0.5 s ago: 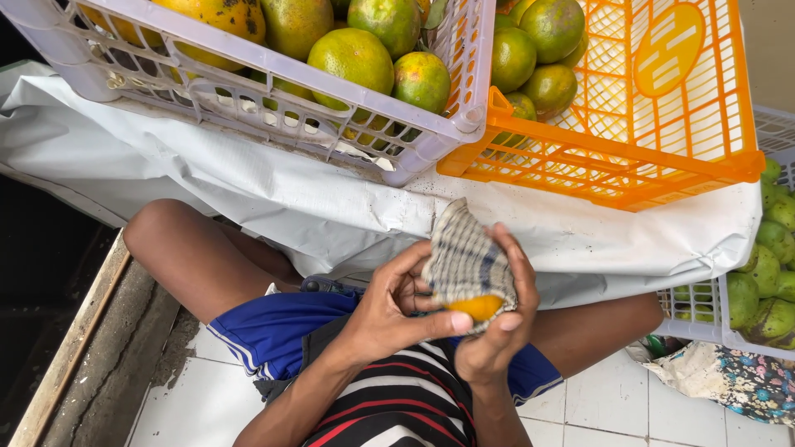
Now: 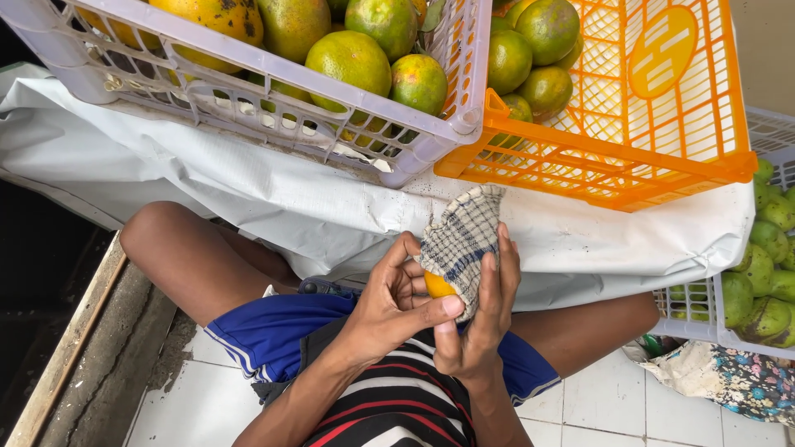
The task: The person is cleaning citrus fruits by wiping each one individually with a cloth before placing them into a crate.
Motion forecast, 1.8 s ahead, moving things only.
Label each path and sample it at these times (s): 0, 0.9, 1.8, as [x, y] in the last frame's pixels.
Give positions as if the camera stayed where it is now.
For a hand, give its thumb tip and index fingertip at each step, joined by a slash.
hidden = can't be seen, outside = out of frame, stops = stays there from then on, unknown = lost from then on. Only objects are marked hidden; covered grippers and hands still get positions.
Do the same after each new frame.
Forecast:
orange citrus fruit: [443, 282] [454, 249] [451, 286]
checkered cloth: [465, 242] [481, 260] [475, 244]
left hand: [458, 305]/[422, 272] [455, 303]/[443, 223] [450, 317]/[442, 241]
right hand: [452, 311]/[489, 257] [438, 362]/[486, 291] [483, 342]/[475, 261]

